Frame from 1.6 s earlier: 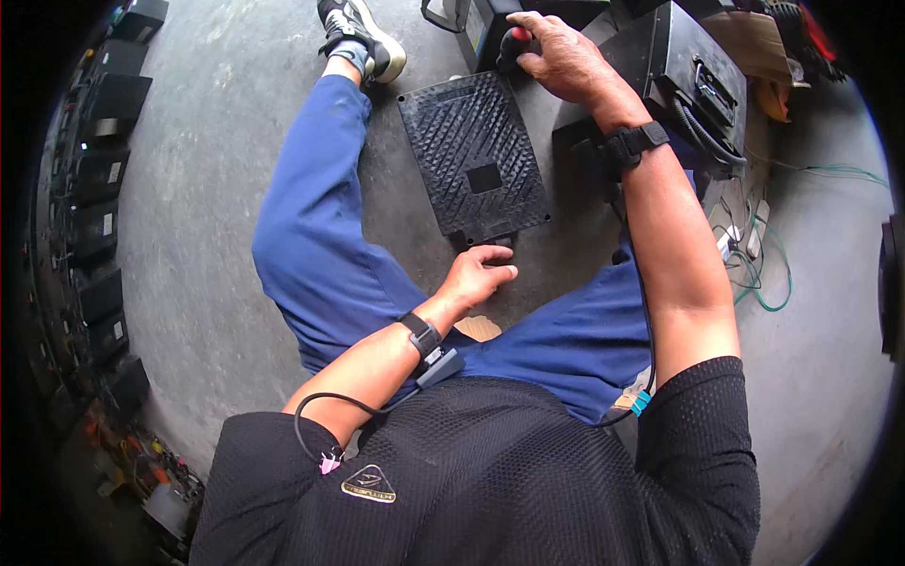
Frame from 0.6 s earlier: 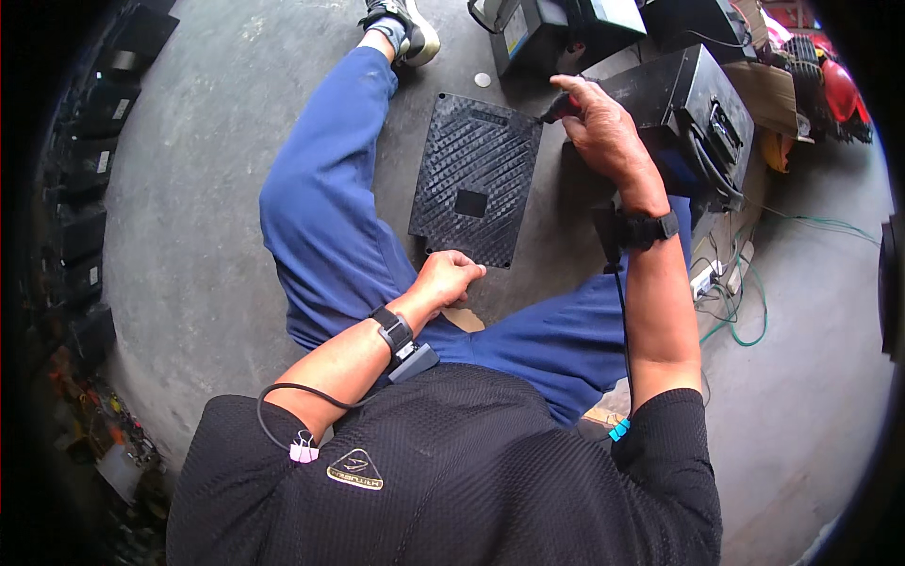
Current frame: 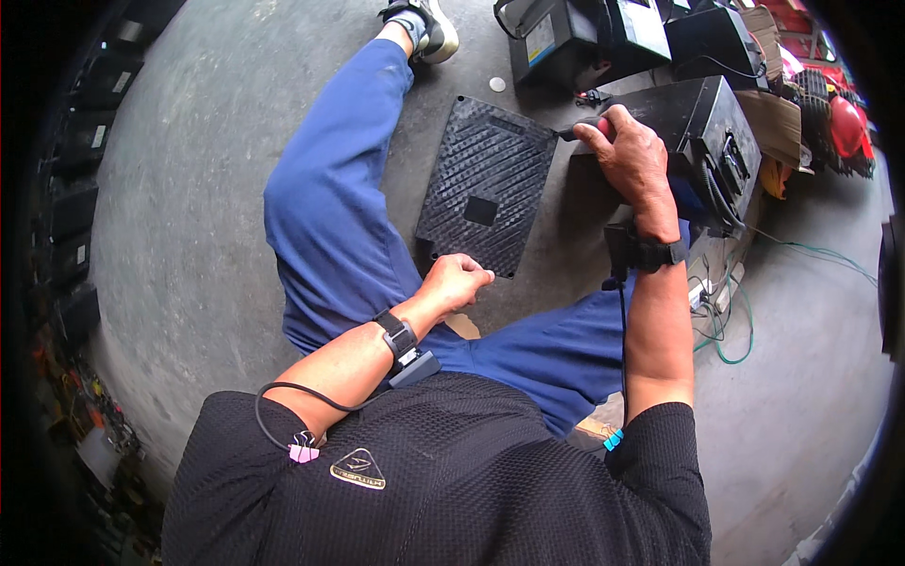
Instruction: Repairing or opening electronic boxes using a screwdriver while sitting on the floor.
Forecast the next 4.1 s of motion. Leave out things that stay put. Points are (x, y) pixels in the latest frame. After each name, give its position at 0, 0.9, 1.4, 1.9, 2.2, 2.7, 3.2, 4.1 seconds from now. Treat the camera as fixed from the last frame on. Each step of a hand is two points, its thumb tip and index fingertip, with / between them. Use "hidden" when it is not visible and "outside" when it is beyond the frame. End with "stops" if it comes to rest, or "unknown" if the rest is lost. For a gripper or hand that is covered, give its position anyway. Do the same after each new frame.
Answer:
left hand: (492, 275)/(483, 279) (490, 274)/(482, 276) (489, 270)/(481, 273) (491, 270)/(483, 273) (492, 269)/(483, 274) (487, 271)/(480, 275) (470, 146)/(439, 124) (470, 139)/(448, 127)
right hand: (589, 139)/(603, 119) (592, 131)/(595, 107) (587, 127)/(598, 110) (585, 122)/(595, 106) (594, 125)/(602, 108) (585, 123)/(596, 113) (589, 131)/(595, 112) (576, 125)/(589, 111)

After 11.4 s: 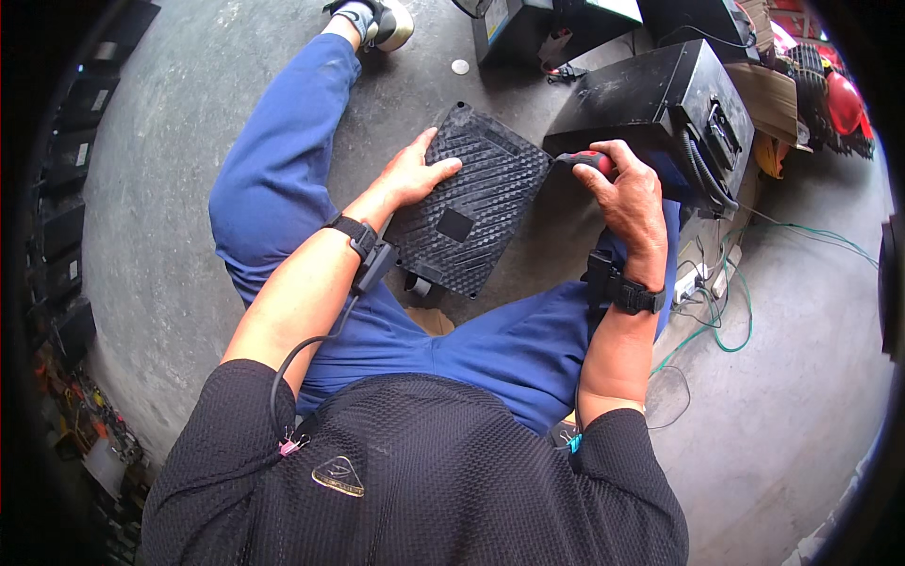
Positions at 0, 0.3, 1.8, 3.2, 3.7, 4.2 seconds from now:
black ribbed plastic battery box: (468, 198) hidden (475, 197) (444, 189) stops
red and black screwdriver: (580, 160) (580, 159) (586, 159) (803, 194) (761, 184) (755, 177)
right hand: (579, 169)/(594, 151) (579, 169)/(594, 151) (572, 162)/(595, 153) (825, 232)/(824, 213) (792, 217)/(787, 206) (787, 210)/(781, 201)

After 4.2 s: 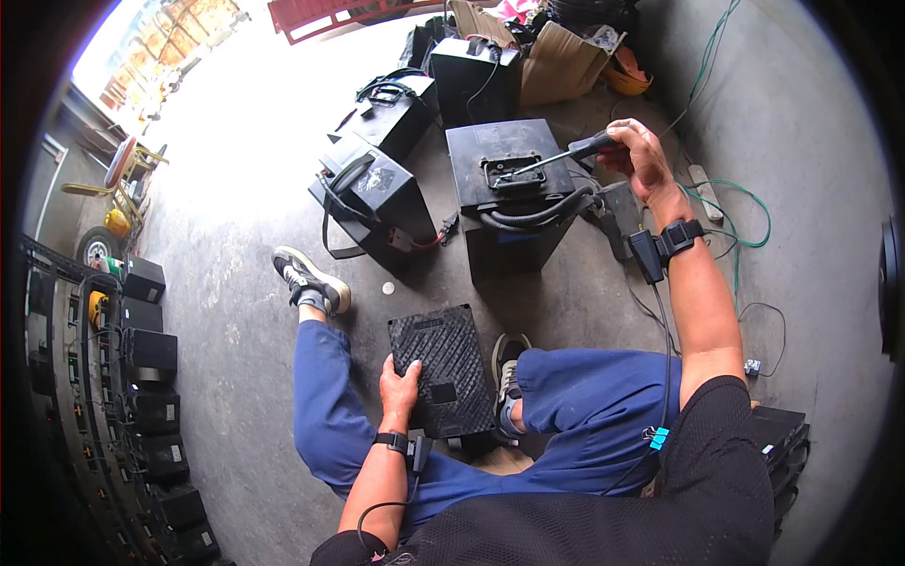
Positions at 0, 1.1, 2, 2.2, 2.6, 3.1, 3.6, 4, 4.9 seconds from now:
red and black screwdriver: (573, 151) (578, 146) (577, 147) (584, 140) (541, 151) (450, 279) (447, 294) (446, 309) (401, 298)
small metal screw: hidden hidden hidden hidden (473, 192) (408, 336) (415, 348) (423, 359) (377, 329)
left hand: (416, 362)/(393, 352) (416, 362)/(393, 352) (417, 360)/(393, 350) (418, 362)/(395, 351) (413, 356)/(389, 347) (425, 355)/(409, 327) (427, 352)/(429, 342) (434, 360)/(435, 353) (410, 338)/(395, 328)
right hand: (614, 130)/(608, 130) (622, 128)/(615, 123) (620, 125)/(615, 121) (629, 122)/(624, 117) (593, 120)/(580, 112) (474, 232)/(465, 224) (466, 249)/(459, 239) (460, 275)/(457, 260) (416, 285)/(410, 264)

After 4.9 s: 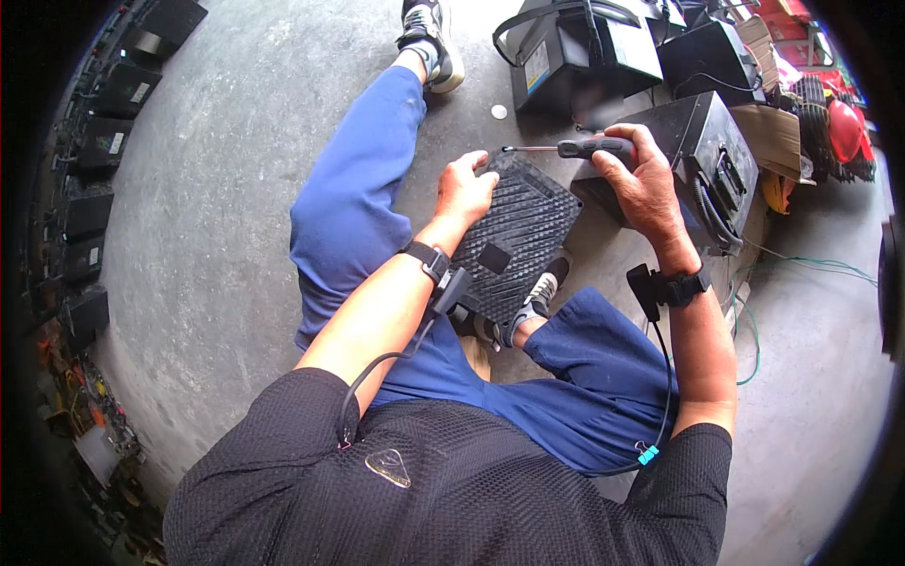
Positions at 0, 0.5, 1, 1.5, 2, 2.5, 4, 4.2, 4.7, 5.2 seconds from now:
red and black screwdriver: (564, 149) (542, 135) (531, 135) (521, 133) stops
left hand: (492, 177)/(480, 154) (491, 168)/(481, 149) (484, 168)/(473, 151) (484, 172)/(473, 156) (482, 178)/(473, 163) stops
right hand: (596, 157)/(604, 135) (562, 140)/(569, 114) (534, 145)/(538, 119) (522, 141)/(528, 117) (511, 141)/(526, 121) (522, 142)/(525, 115) (518, 138)/(531, 117) (524, 135)/(534, 119) stops

